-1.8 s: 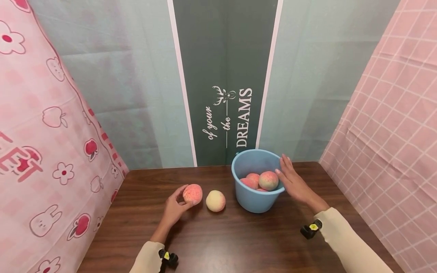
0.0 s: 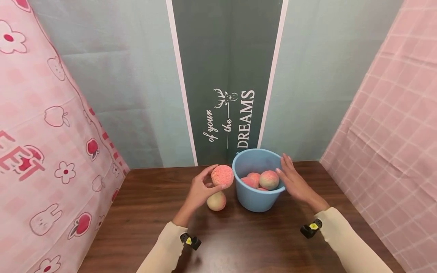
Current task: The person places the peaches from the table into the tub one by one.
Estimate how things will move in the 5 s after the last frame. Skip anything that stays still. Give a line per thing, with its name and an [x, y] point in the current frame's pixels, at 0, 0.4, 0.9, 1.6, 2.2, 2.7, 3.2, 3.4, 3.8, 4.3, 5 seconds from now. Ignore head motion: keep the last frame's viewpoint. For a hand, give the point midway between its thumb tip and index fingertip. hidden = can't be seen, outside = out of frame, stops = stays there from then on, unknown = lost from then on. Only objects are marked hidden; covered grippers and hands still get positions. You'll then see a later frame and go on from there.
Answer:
pink and yellow peach: [223, 177] [227, 174] [231, 171] [238, 169] [244, 168] [248, 165] [251, 164] [251, 164] [251, 166] stops
left hand: [225, 177] [230, 174] [234, 172] [242, 169] [248, 168] [252, 166] [255, 165] [256, 165] [255, 165] [254, 165] [242, 169]

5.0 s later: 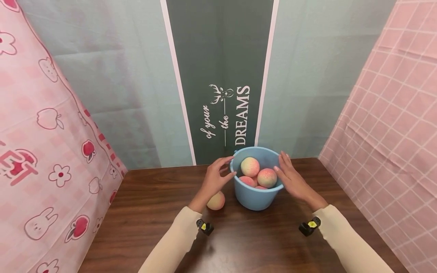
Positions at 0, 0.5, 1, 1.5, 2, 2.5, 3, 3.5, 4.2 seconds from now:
pale yellow peach: [216, 200] [216, 200] [216, 200] [216, 200] [215, 198] [215, 196] [215, 190] [217, 186] [219, 178]
left hand: [239, 167] [229, 175] [219, 184] [218, 193] [221, 198] [220, 197] [221, 191] [223, 186] [223, 178]

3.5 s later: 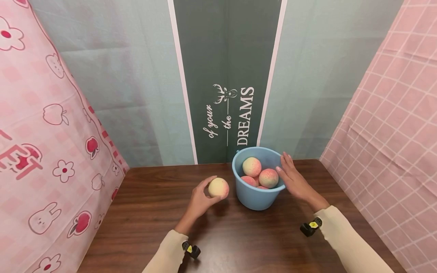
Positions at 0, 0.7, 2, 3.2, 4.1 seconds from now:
pale yellow peach: [218, 189] [221, 182] [227, 166] [250, 170] hidden
left hand: [224, 188] [225, 181] [231, 165] [255, 168] unknown

